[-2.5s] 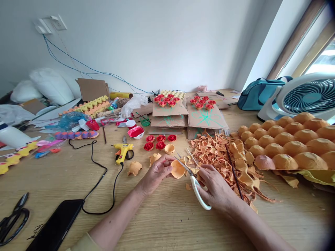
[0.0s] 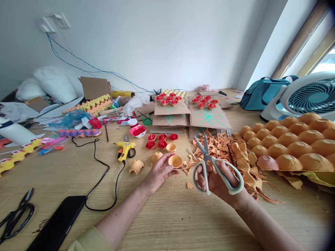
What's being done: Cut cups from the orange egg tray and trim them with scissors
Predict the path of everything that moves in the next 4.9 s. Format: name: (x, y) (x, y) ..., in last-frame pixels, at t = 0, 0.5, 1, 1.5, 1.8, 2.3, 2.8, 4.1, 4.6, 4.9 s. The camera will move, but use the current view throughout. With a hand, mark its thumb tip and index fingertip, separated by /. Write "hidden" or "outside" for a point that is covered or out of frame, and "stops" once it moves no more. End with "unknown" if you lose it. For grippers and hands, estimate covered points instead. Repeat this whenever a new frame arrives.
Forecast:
white-handled scissors: (210, 164) (195, 172) (193, 172) (193, 176) (195, 172) (197, 169) (200, 166) (193, 176) (182, 190) (180, 195)
orange egg-tray cup: (175, 162) (173, 162) (176, 167) (174, 169) (175, 167) (176, 162) (176, 164) (174, 168) stops
left hand: (174, 165)/(176, 155) (168, 158)/(177, 160) (171, 160)/(179, 167) (171, 160)/(177, 169) (170, 159)/(179, 167) (173, 163)/(176, 156) (179, 172)/(177, 157) (158, 159)/(163, 146) (136, 155)/(160, 143) (141, 157)/(164, 145)
right hand: (218, 160)/(201, 174) (195, 180)/(200, 180) (194, 180)/(197, 174) (194, 183)/(200, 183) (196, 178)/(202, 181) (197, 175)/(204, 181) (200, 172)/(208, 179) (194, 180)/(201, 187) (185, 198)/(191, 201) (183, 201)/(184, 203)

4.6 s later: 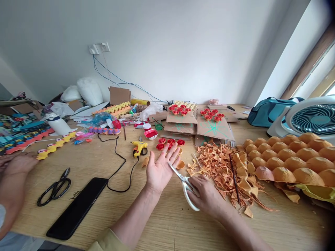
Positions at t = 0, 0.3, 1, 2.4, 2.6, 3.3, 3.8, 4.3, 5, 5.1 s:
white-handled scissors: (185, 183) (183, 185) (187, 182) (198, 171) (201, 168) (211, 183) (206, 175) (201, 170) (202, 165) (202, 166)
orange egg-tray cup: (166, 157) (166, 157) (166, 157) (166, 157) (167, 158) (164, 153) (167, 155) (171, 154) (178, 160) (179, 161)
left hand: (153, 148)/(171, 143) (156, 151)/(174, 145) (166, 157)/(177, 149) (167, 163)/(172, 153) (166, 162)/(171, 155) (160, 151)/(162, 149) (162, 152)/(164, 152) (166, 154)/(170, 152) (180, 168)/(178, 155) (181, 168)/(180, 156)
right hand: (187, 190)/(191, 193) (185, 190)/(186, 192) (185, 188)/(179, 181) (195, 176)/(192, 180) (198, 174)/(197, 180) (210, 186)/(223, 194) (206, 180)/(217, 189) (197, 173)/(200, 182) (197, 174)/(195, 172) (196, 175)/(195, 171)

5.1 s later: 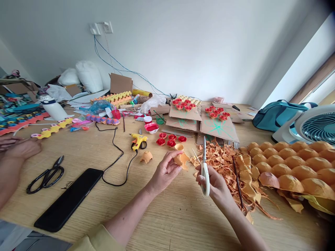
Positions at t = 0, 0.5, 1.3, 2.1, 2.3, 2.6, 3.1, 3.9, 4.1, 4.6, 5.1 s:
white-handled scissors: (205, 167) (205, 167) (211, 170) (208, 166) (210, 166) (210, 166) (212, 164) (210, 166) (209, 166) (209, 168) (211, 167)
orange egg-tray cup: (182, 160) (183, 165) (188, 175) (191, 170) (191, 169) (192, 170) (190, 170) (192, 171) (191, 171) (195, 174) (190, 176)
left hand: (182, 167)/(182, 153) (187, 173)/(184, 157) (187, 169)/(188, 163) (192, 178)/(187, 175) (190, 176)/(187, 174) (191, 178)/(189, 174) (184, 166)/(184, 167) unknown
right hand: (198, 176)/(196, 171) (198, 177)/(196, 171) (197, 180)/(200, 171) (198, 174)/(199, 171) (199, 173)/(200, 171) (199, 173)/(201, 171) (201, 172)/(202, 168) (196, 176)/(200, 169) stops

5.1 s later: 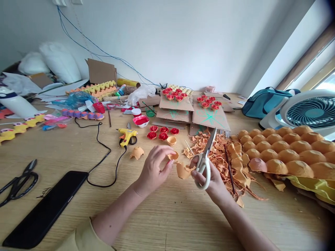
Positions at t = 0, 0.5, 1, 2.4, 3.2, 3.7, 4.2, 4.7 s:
white-handled scissors: (205, 159) (207, 156) (204, 158) (195, 164) (197, 161) (197, 161) (198, 163) (193, 166)
orange egg-tray cup: (183, 171) (184, 166) (185, 163) (188, 168) (181, 166) (185, 166) (185, 174) (170, 155)
left hand: (174, 161)/(178, 158) (180, 168)/(179, 170) (180, 172)/(184, 174) (182, 173)/(182, 172) (179, 173)/(181, 174) (185, 180)/(189, 174) (184, 182)/(190, 164) (165, 155)/(172, 154)
right hand: (191, 172)/(193, 164) (194, 164)/(196, 159) (191, 168)/(192, 161) (194, 162)/(184, 171) (187, 170)/(188, 166) (187, 170)/(189, 167) (191, 172)/(193, 168) (188, 173)/(191, 174)

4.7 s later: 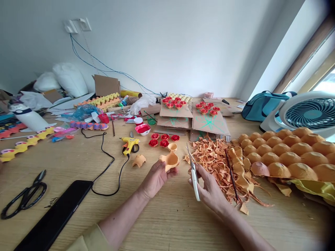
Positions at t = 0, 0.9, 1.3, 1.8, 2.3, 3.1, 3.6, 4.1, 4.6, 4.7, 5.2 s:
white-handled scissors: (194, 172) (187, 178) stops
orange egg-tray cup: (171, 161) (175, 166) (175, 166) (173, 165) (175, 167) (172, 164) (174, 166) (173, 165) (171, 163) (171, 163) (174, 168)
left hand: (166, 162)/(173, 160) (177, 173)/(170, 160) (177, 174)/(170, 160) (175, 172)/(169, 158) (176, 174)/(172, 160) (172, 168)/(171, 157) (174, 170)/(171, 161) (171, 168)/(171, 160) (166, 163)/(167, 161) (166, 163)/(168, 160) (170, 167)/(172, 163)
right hand: (189, 179)/(193, 180) (185, 184)/(188, 183) (187, 182)/(192, 186) (187, 182)/(194, 188) (187, 181)/(192, 185) (187, 181)/(195, 187) (188, 181)/(193, 185) (188, 181)/(194, 187) (188, 181)/(194, 186) (188, 180)/(193, 185) (188, 181)/(192, 182)

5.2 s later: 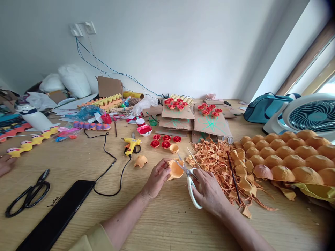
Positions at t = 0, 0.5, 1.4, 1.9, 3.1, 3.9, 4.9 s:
left hand: (172, 168)/(174, 164) (170, 167)/(173, 166) (177, 174)/(175, 161) (178, 178)/(176, 161) (171, 170)/(174, 161) stops
right hand: (189, 183)/(194, 184) (190, 185)/(196, 189) (190, 182)/(195, 188) (188, 185)/(195, 189) (186, 184)/(195, 193) (188, 184)/(195, 189) (188, 185)/(196, 191)

